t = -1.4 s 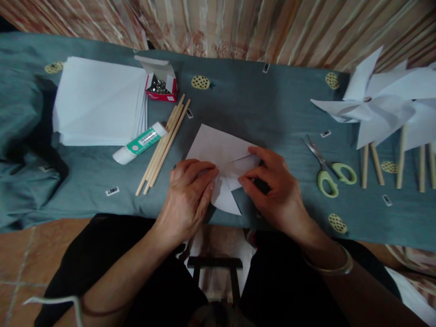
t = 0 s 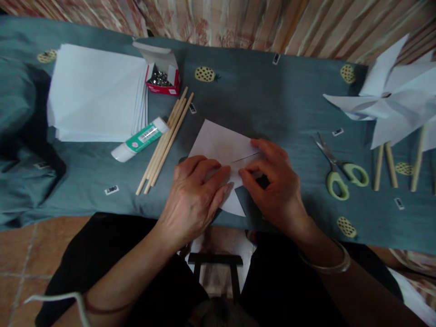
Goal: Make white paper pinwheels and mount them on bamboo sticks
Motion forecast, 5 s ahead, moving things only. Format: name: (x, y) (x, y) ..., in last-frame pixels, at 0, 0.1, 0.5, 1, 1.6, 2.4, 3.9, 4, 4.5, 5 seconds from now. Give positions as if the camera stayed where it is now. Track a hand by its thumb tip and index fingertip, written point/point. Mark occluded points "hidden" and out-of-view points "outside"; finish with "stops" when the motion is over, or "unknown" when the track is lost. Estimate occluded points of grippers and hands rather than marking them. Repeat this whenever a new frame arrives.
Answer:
white paper pinwheel without a stick: (225, 167) (225, 167) (226, 165) (226, 164) (223, 167) (231, 177) (261, 184) (260, 183) stops
left hand: (226, 186)/(231, 171) (229, 187)/(231, 171) (230, 185)/(230, 171) (226, 176)/(232, 171) (228, 174)/(231, 164) (205, 180)/(208, 152) (239, 190)/(258, 184) (235, 190)/(256, 183) (237, 190)/(256, 186) (243, 192)/(259, 190)
right hand: (244, 171)/(243, 178) (244, 171)/(243, 178) (245, 172)/(242, 174) (246, 174)/(238, 173) (252, 158)/(248, 140) (262, 164)/(259, 144) (282, 220)/(274, 220) (282, 219)/(273, 219) (280, 202)/(268, 194) (273, 213)/(264, 209)

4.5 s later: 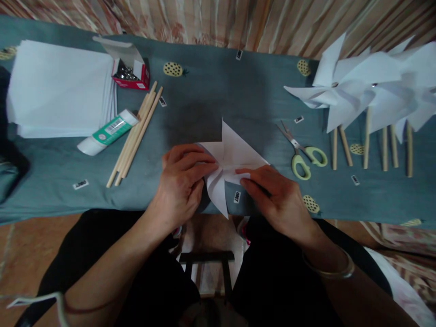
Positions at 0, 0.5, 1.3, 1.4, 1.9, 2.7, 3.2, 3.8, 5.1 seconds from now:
white paper pinwheel without a stick: (223, 166) (222, 168) (220, 171) (220, 171) (221, 171) (222, 169) (221, 167) (219, 168) (207, 176)
left hand: (203, 175)/(223, 171) (208, 177)/(224, 174) (197, 172)/(218, 171) (195, 171)/(216, 169) (211, 179)/(222, 174) (224, 186)/(229, 176) (223, 177)/(228, 176) (201, 163)/(214, 157) (191, 165)/(186, 118)
right hand: (244, 184)/(235, 179) (238, 194)/(230, 192) (233, 182)/(229, 181) (233, 181)/(228, 180) (231, 183)/(227, 183) (231, 180)/(229, 180) (230, 184)/(226, 181) (231, 183)/(216, 174) (235, 212)/(222, 192)

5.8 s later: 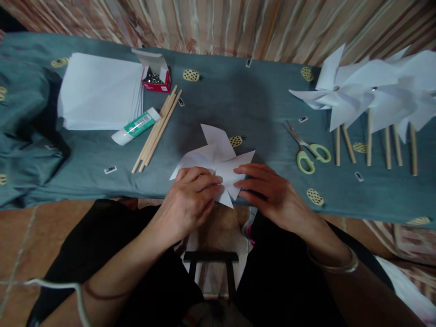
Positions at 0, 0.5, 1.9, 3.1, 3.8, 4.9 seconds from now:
left hand: (216, 194)/(224, 191) (216, 192)/(224, 190) (216, 190)/(225, 182) (218, 186)/(227, 180) (220, 183)/(224, 181) (217, 185)/(225, 176)
right hand: (241, 193)/(234, 189) (234, 176)/(229, 173) (231, 172)/(229, 173) (231, 172)/(225, 174) (232, 173)/(219, 167) (235, 172)/(222, 165)

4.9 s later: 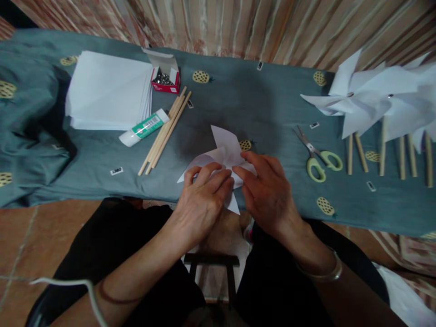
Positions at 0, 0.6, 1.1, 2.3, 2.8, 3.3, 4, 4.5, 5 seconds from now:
left hand: (226, 190)/(234, 181) (225, 189)/(232, 179) (226, 190)/(232, 178) (214, 183)/(230, 178) (198, 144)/(217, 135) (197, 130)/(214, 106) (202, 140)/(217, 123) (194, 143)/(205, 126) (193, 146)/(208, 131)
right hand: (245, 178)/(231, 170) (242, 182)/(226, 173) (237, 182)/(226, 170) (233, 183)/(221, 168) (229, 182)/(215, 166) (230, 181)/(215, 170) (238, 180)/(220, 169) (247, 178)/(229, 168) (237, 181)/(220, 178)

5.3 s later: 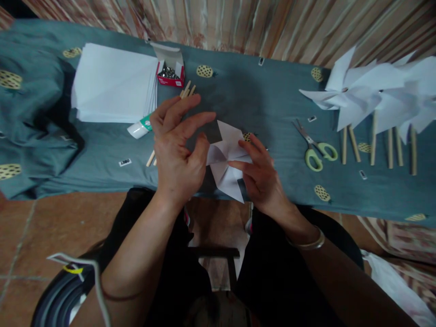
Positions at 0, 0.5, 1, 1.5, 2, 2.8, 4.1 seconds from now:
white paper pinwheel without a stick: (228, 162) (228, 160) (228, 159) (227, 158) (226, 159) (226, 158) (235, 146)
left hand: (200, 137)/(218, 119) (205, 135)/(218, 119) (205, 135)/(217, 120) (208, 137)/(218, 122) (210, 141)/(222, 127) (206, 142)/(219, 128) (217, 177)/(207, 160)
right hand: (246, 171)/(228, 164) (247, 167)/(230, 161) (241, 168)/(224, 162) (243, 168)/(222, 158) (238, 166)/(217, 157) (252, 156)/(246, 132) (251, 136)/(264, 113)

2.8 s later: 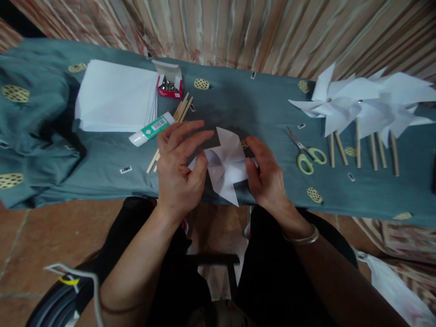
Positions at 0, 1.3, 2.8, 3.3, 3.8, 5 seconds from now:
white paper pinwheel without a stick: (223, 164) (232, 153) (237, 154) (245, 157) stops
left hand: (205, 151)/(216, 137) (215, 182)/(205, 166) (240, 160)/(235, 154) (252, 161)/(245, 152) (252, 164)/(250, 155) (254, 163)/(244, 151)
right hand: (248, 162)/(241, 140) (246, 144)/(257, 123) (252, 160)/(278, 118) (252, 162)/(271, 124) (251, 163)/(273, 120) (261, 162)/(276, 126)

